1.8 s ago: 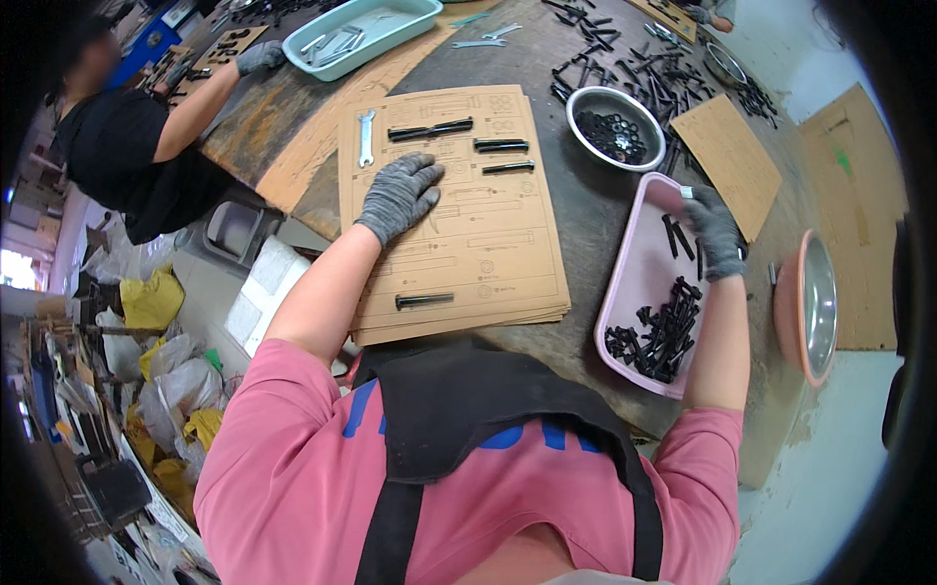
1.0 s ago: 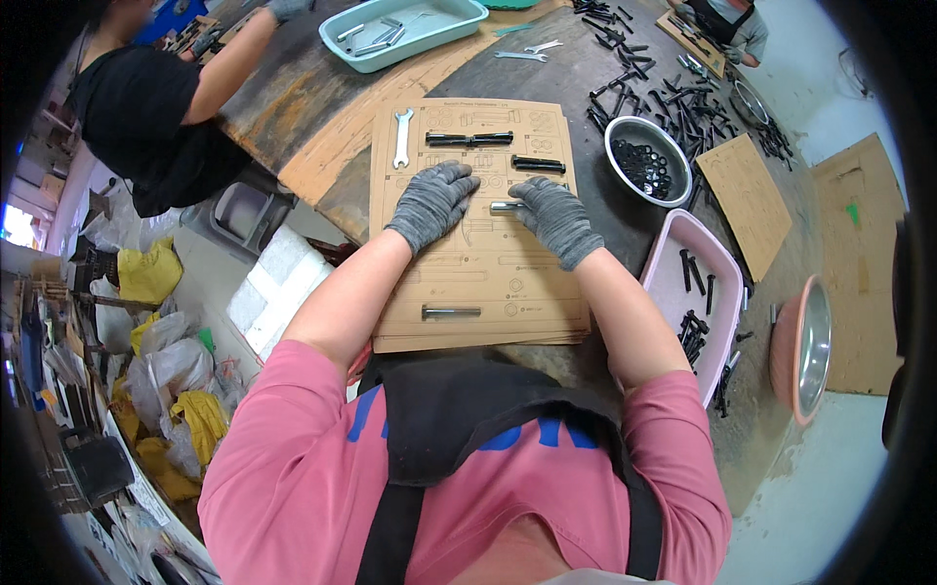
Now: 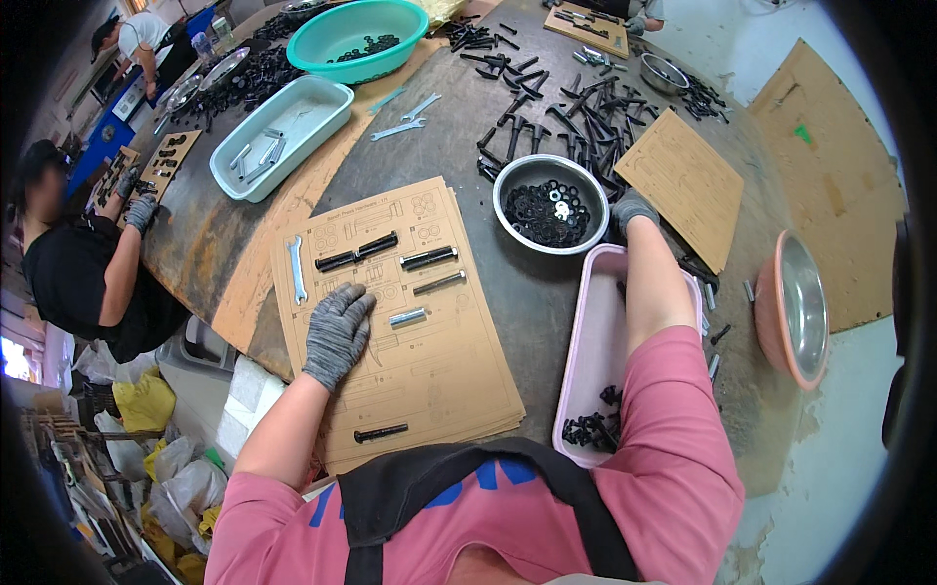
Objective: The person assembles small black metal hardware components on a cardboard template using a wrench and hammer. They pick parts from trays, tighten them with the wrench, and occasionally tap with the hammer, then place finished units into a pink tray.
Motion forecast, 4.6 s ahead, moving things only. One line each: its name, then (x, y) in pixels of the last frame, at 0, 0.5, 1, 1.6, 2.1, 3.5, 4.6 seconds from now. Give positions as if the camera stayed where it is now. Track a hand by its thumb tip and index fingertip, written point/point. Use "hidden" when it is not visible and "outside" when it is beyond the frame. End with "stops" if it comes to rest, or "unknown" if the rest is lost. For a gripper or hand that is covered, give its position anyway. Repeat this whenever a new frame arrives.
black hammer-shaped T-bolt: hidden hidden (414, 316) (415, 332) (405, 337) stops
black hammer-shaped T-bolt: hidden hidden hidden hidden (408, 365) (357, 395) (357, 405)
left hand: (363, 317)/(370, 298) (365, 317)/(370, 297) (356, 309)/(351, 283) (393, 343)/(380, 335) (369, 381)/(367, 339) (317, 406)/(314, 382) (583, 408)/(581, 399)
right hand: (605, 207)/(630, 191) (640, 190)/(638, 193) (453, 317)/(441, 304) (490, 291)/(493, 272) (411, 357)/(409, 349) (459, 378)/(460, 363) (614, 375)/(613, 365)

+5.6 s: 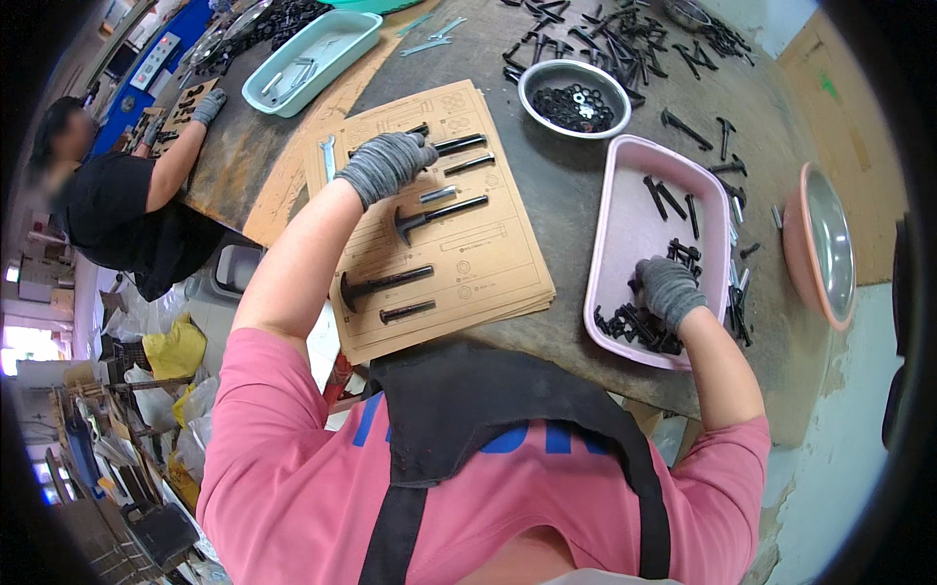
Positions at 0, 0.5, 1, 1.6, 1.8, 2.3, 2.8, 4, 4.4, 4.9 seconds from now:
first bunch of short black bolts: (423, 132) (402, 167) (410, 168) (405, 171) (412, 168) (412, 168) (412, 168) (417, 165) (412, 172) (419, 167)
left hand: (416, 166)/(425, 160) (395, 164)/(399, 159) (408, 179)/(409, 161) (410, 174)/(405, 160) (410, 180)/(405, 161) (410, 173)/(406, 163) (407, 167)/(403, 158) (414, 178)/(408, 158) (406, 183)/(413, 162) (415, 177)/(411, 160)
right hand: (644, 288)/(645, 278) (652, 252)/(656, 247) (431, 152)/(431, 146) (420, 164)/(411, 163) (430, 154)/(425, 152) (422, 165)/(421, 163) (424, 171)/(425, 164) (428, 152)/(431, 152) stops

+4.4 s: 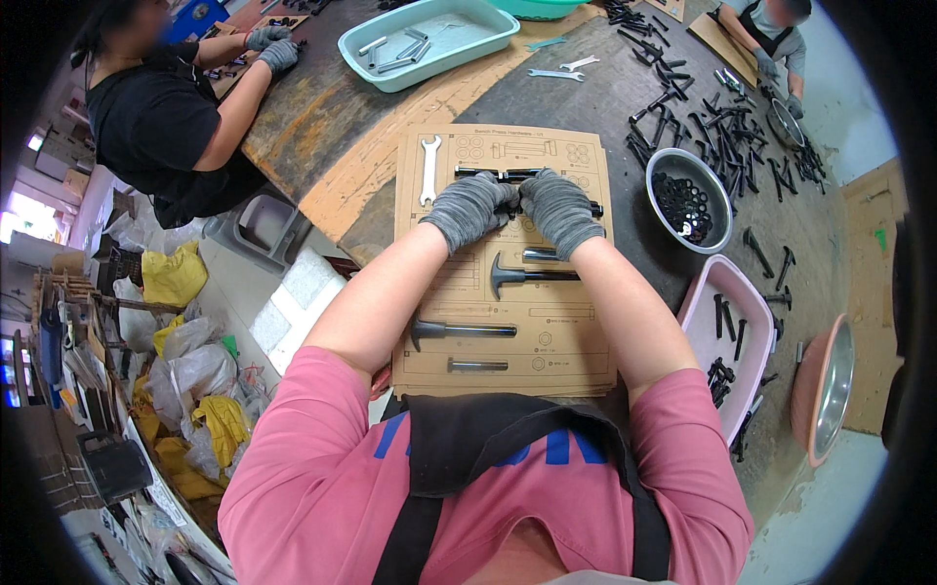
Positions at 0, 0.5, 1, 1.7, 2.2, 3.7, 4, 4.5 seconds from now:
second bunch of short black bolts: hidden hidden hidden hidden hidden (527, 227) (454, 189) (466, 197)
few short black bolts: hidden hidden hidden hidden (671, 384) (685, 374) (637, 279) (475, 193)
left hand: (501, 218)/(514, 198) (513, 216)/(512, 194) (519, 209)/(512, 192) (513, 205)/(509, 186) (654, 371)/(678, 357) (543, 250)/(549, 237) (451, 201)/(453, 186) (462, 207)/(460, 187)
right hand: (529, 196)/(529, 195) (532, 194)/(533, 194) (534, 190)/(533, 190) (681, 241)/(681, 227) (671, 400)/(672, 379) (681, 386)/(682, 380) (637, 284)/(640, 271) (481, 193)/(477, 185)

